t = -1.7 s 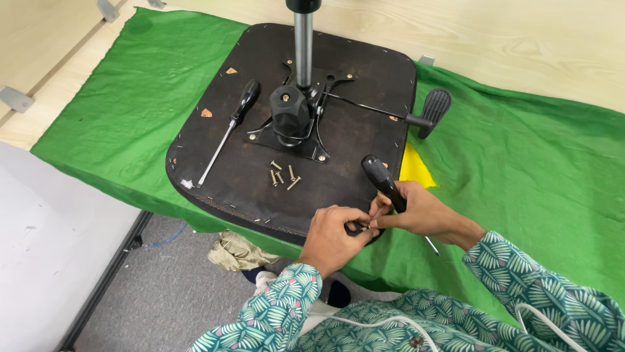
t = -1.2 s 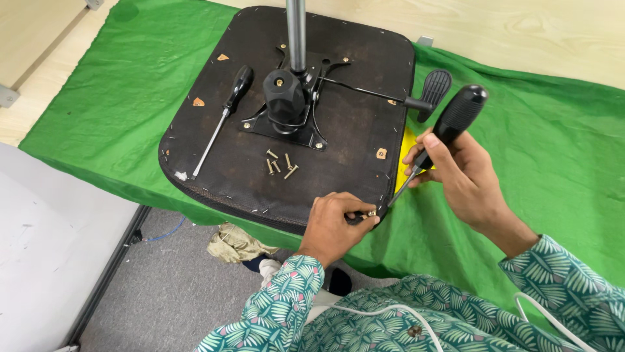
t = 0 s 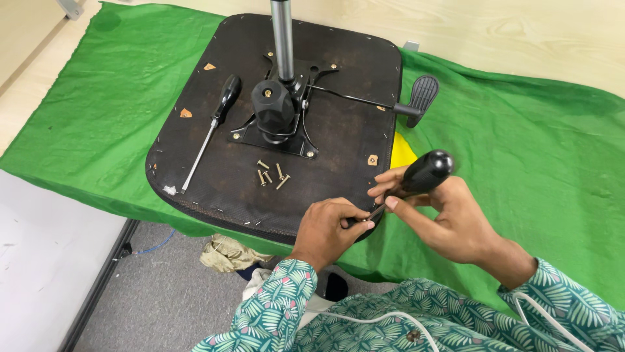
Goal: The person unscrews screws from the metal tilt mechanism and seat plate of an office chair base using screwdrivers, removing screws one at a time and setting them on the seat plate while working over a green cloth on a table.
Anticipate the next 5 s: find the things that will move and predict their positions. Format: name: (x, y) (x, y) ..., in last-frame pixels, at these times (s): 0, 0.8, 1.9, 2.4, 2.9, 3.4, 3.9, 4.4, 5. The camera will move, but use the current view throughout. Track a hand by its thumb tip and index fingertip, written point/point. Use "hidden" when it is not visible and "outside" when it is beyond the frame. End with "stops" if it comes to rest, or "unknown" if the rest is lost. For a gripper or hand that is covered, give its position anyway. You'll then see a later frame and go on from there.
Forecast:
shorter black-handled screwdriver: (405, 186) (401, 179) (384, 183) (376, 194) (392, 148) (414, 163) (413, 175) (403, 181) (395, 190)
right hand: (394, 203)/(382, 185) (371, 197)/(382, 191) (374, 202)/(388, 198) (373, 213)/(383, 212) (384, 163)/(376, 155) (401, 177)/(392, 169) (400, 190)/(387, 183) (392, 197)/(380, 191) (363, 212)/(378, 198)

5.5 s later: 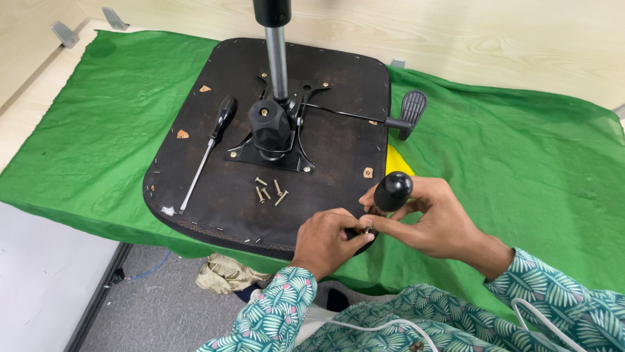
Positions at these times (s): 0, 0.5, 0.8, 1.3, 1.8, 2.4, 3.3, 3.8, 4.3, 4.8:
shorter black-handled screwdriver: (388, 198) (386, 193) (398, 206) (386, 192) (378, 199) (388, 209) (383, 197) (374, 206) (387, 201) (387, 205)
right hand: (369, 223)/(369, 207) (374, 219)/(363, 201) (361, 228)/(389, 211) (371, 220)/(367, 199) (373, 225)/(364, 191) (367, 232)/(374, 213) (374, 224)/(363, 200) (367, 231)/(364, 208) (370, 225)/(370, 202) (370, 228)/(371, 207)

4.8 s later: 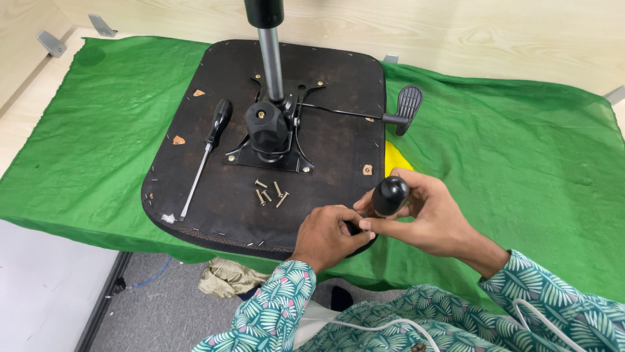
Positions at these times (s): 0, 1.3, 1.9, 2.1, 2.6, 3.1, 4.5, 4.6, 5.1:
right hand: (370, 226)/(370, 205) (368, 227)/(391, 214) (367, 224)/(379, 213) (369, 226)/(373, 209) (369, 223)/(370, 203) (367, 224)/(368, 204) (364, 232)/(363, 213) stops

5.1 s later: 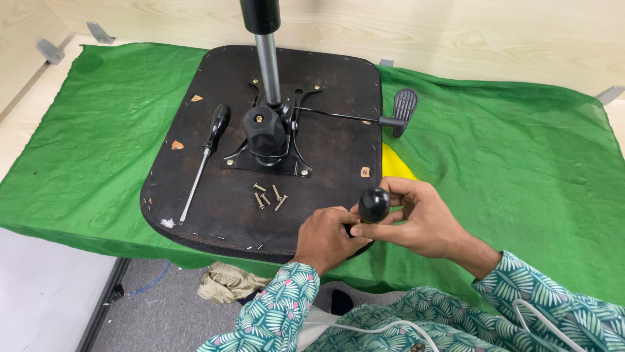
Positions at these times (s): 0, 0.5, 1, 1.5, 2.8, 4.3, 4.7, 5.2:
shorter black-handled screwdriver: (373, 209) (368, 186) (370, 200) (388, 198) (386, 171) (343, 170) (348, 178) (348, 178)
long black-handled flathead screwdriver: (207, 151) (207, 151) (207, 151) (207, 151) (207, 151) (211, 160) (279, 177) (384, 155)
left hand: (370, 238)/(360, 230) (369, 237)/(359, 236) (370, 238)/(356, 234) (370, 237)/(361, 233) (361, 239)/(361, 228) (206, 181)/(202, 186) (264, 192)/(262, 199) (340, 201)/(340, 185)
right hand: (361, 232)/(364, 212) (363, 217)/(354, 201) (363, 227)/(356, 206) (368, 227)/(371, 209) (368, 183)/(372, 172) (341, 161)/(361, 144) (333, 176)/(338, 162) (383, 132)/(379, 137)

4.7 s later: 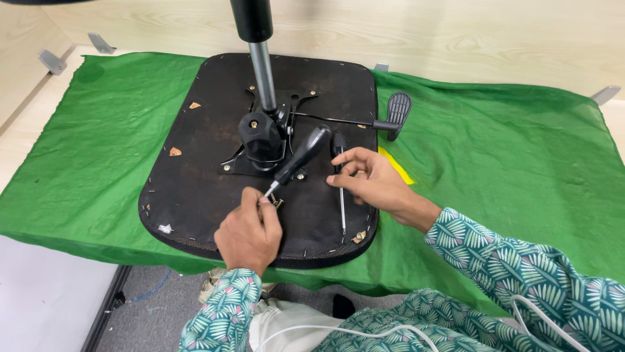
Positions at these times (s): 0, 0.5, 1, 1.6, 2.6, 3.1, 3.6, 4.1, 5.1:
long black-handled flathead screwdriver: (277, 182) (377, 159) (408, 176) (409, 186) (416, 186) (398, 191) (392, 193) (390, 191) (382, 193)
left hand: (264, 197)/(263, 204) (338, 205)/(338, 189) (362, 245)/(358, 234) (367, 244)/(364, 239) (368, 245)/(360, 239) (368, 244)/(361, 239) (367, 243)/(365, 237) (364, 241)/(365, 217) (368, 244)/(359, 216)
right hand: (331, 181)/(336, 168) (378, 138)/(374, 143) (402, 161)/(402, 160) (396, 182)/(397, 178) (404, 180)/(405, 178) (394, 205)/(388, 190) (373, 208)/(370, 193) (364, 200)/(374, 190) (371, 204)/(376, 171)

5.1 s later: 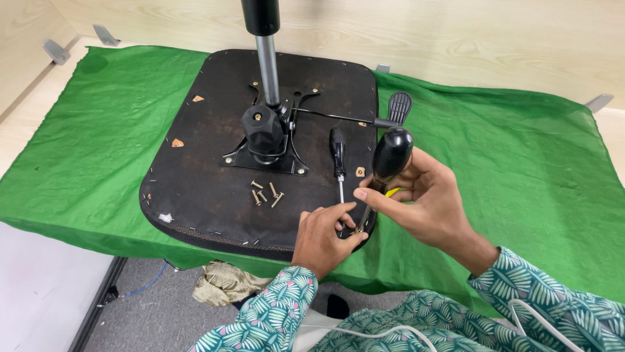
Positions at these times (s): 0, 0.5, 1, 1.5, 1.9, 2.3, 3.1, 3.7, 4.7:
long black-handled flathead screwdriver: (379, 184) (379, 185) (371, 172) (340, 173) (305, 180) (295, 179) (312, 155) stops
brass screw: (262, 196) (262, 196) (262, 196) (262, 196) (262, 196) (258, 195) (335, 171) (359, 169) hidden
left hand: (363, 237)/(355, 210) (357, 234)/(359, 213) (354, 234)/(358, 214) (302, 196)/(295, 182) (268, 189)/(253, 182) (267, 195)/(260, 191) (338, 174)/(335, 163) (353, 181)/(346, 152) (362, 168)/(361, 170)
right hand: (368, 196)/(373, 164) (370, 193)/(373, 174) (373, 178)/(371, 162) (346, 155)/(349, 170) (306, 176)/(321, 183) (300, 187)/(324, 162) (342, 158)/(336, 163) (368, 169)/(362, 171) (369, 169)/(364, 172)

